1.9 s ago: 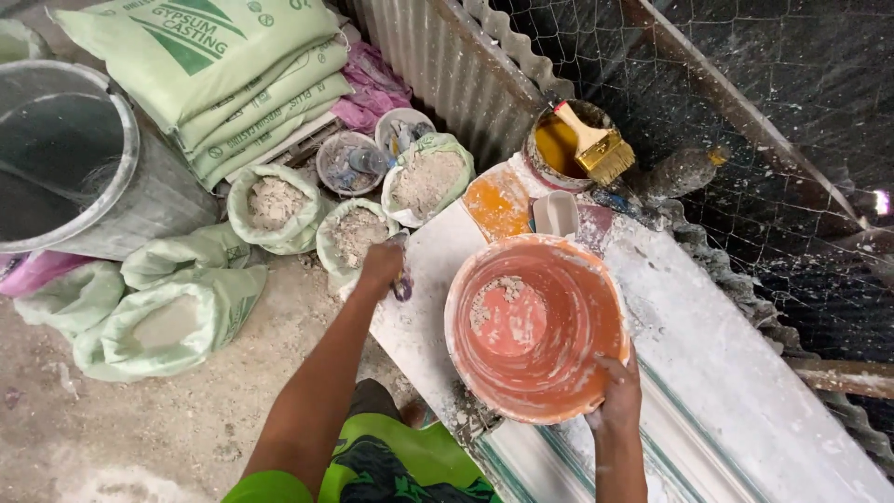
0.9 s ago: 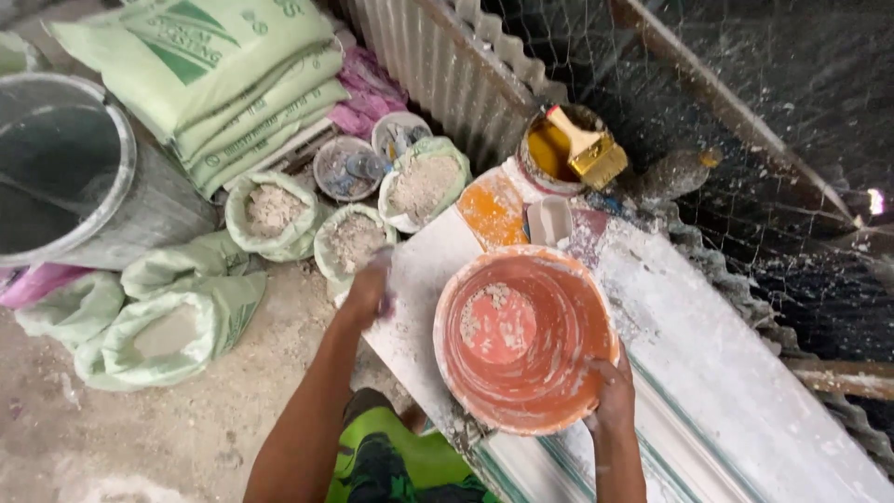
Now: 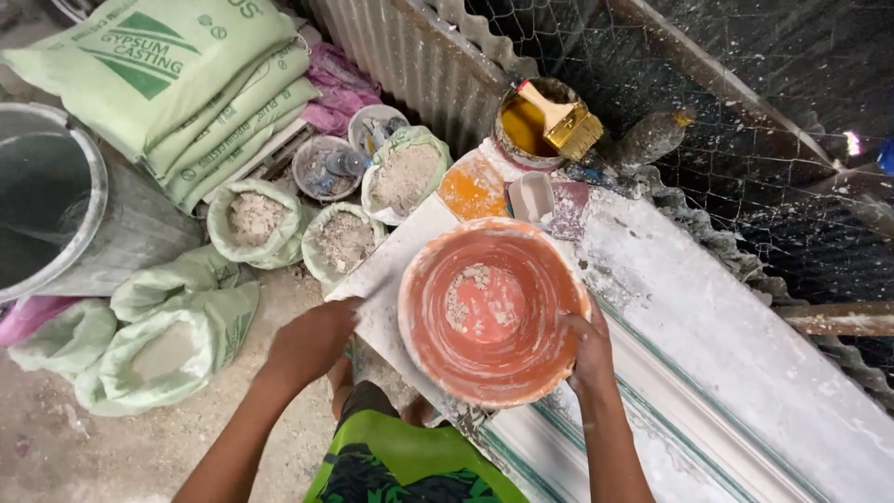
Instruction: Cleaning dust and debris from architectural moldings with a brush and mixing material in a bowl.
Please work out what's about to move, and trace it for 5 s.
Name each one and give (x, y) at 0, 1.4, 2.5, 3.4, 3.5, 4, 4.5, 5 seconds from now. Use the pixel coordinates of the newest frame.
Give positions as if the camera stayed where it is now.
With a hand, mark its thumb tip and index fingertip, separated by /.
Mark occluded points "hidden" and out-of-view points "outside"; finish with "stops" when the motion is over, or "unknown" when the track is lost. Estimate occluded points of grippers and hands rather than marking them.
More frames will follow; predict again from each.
orange plastic bucket: (493, 313) (471, 307) (424, 273) (331, 187) (334, 187) (349, 168) (346, 165) (430, 178)
putty knife with purple and yellow handle: (366, 298) (480, 328) (369, 295) (228, 119) (235, 110) (256, 16) (209, 12) (286, 179)
left hand: (348, 320)/(358, 305) (459, 335)/(472, 327) (352, 337)/(348, 300) (239, 151)/(238, 159) (236, 144)/(236, 147) (283, 81)/(282, 94) (255, 78)/(255, 87) (299, 218)/(297, 222)
right hand: (562, 320)/(577, 285) (531, 262)/(527, 238) (481, 249)/(486, 216) (393, 159)/(383, 163) (398, 169)/(387, 173) (420, 197)/(408, 200) (425, 193)/(410, 196) (394, 233)/(395, 233)

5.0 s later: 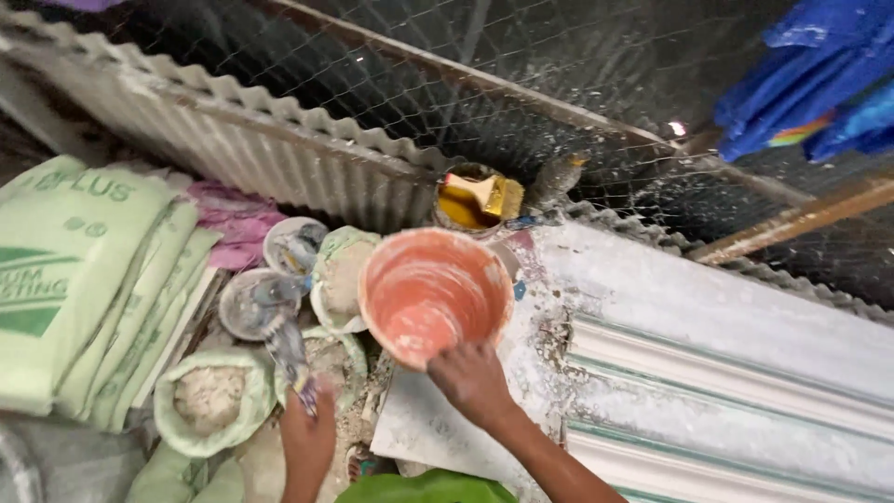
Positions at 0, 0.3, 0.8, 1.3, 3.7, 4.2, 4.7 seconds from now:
orange plastic bucket: (434, 298) (434, 337) (422, 310) stops
putty knife with purple and yellow handle: (291, 358) (322, 335) (353, 327) hidden hidden hidden hidden
long green-edged cornice mold: (733, 377) (733, 377) (733, 377) (733, 377) (862, 408) (885, 416) outside
left hand: (324, 389)/(318, 392) (353, 364)/(354, 369) (383, 358)/(365, 367) (386, 450)/(369, 456) unknown
right hand: (433, 361)/(434, 361) (457, 409)/(447, 410) (516, 442)/(513, 443) (552, 445)/(554, 454) (679, 401)/(691, 400) (661, 380)/(673, 389) (817, 500)/(815, 502)

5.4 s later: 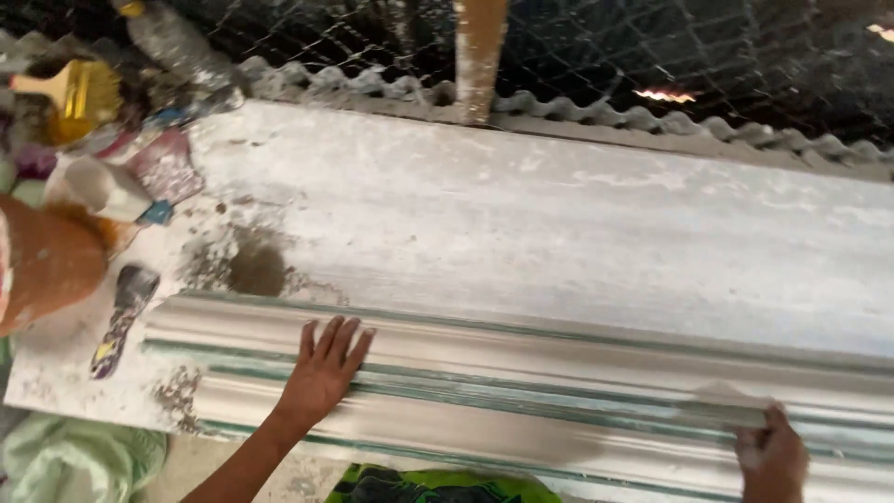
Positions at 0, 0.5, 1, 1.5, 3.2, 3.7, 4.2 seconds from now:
long green-edged cornice mold: (517, 366) (534, 327) (517, 274) (471, 277) (430, 286) stops
long green-edged cornice mold: (517, 440) (517, 440) (517, 440) (517, 440) (495, 454) (513, 428) (540, 496)
left hand: (334, 355)/(371, 326) (381, 282)/(404, 268) (400, 252)/(417, 232) (374, 264)/(368, 240) (225, 368)/(209, 345) unknown
right hand: (744, 427)/(761, 399) (808, 297)/(845, 318) (712, 255)/(723, 277) (663, 283)/(662, 266) (435, 449)/(463, 442) (484, 441)/(485, 443) (465, 432)/(480, 447)

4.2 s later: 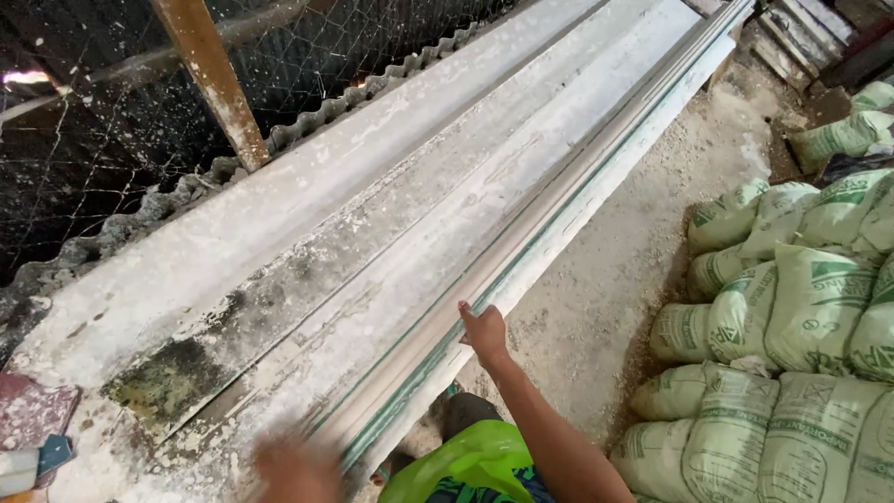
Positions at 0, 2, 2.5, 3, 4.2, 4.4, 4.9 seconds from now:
long green-edged cornice mold: (517, 258) (590, 185) (470, 298) (432, 312) (292, 449) (264, 482) (284, 449)
right hand: (460, 301)/(479, 311) (581, 160)/(591, 159) (570, 144)/(589, 127) (494, 152)/(495, 130) (329, 391)/(318, 386) (314, 406)/(306, 400) (290, 437)/(279, 433)

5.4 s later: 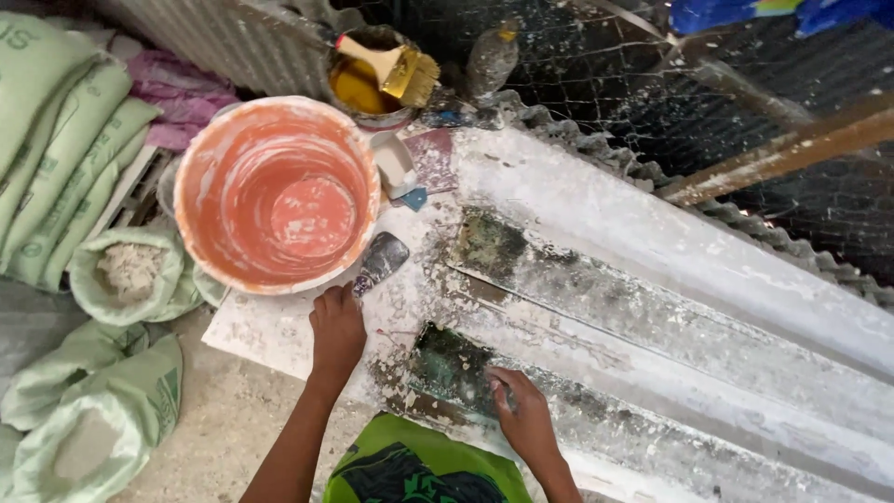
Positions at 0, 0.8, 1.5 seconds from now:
left hand: (354, 304)/(348, 281) (574, 428)/(591, 403) outside
right hand: (495, 388)/(487, 367) (595, 395)/(562, 373) outside

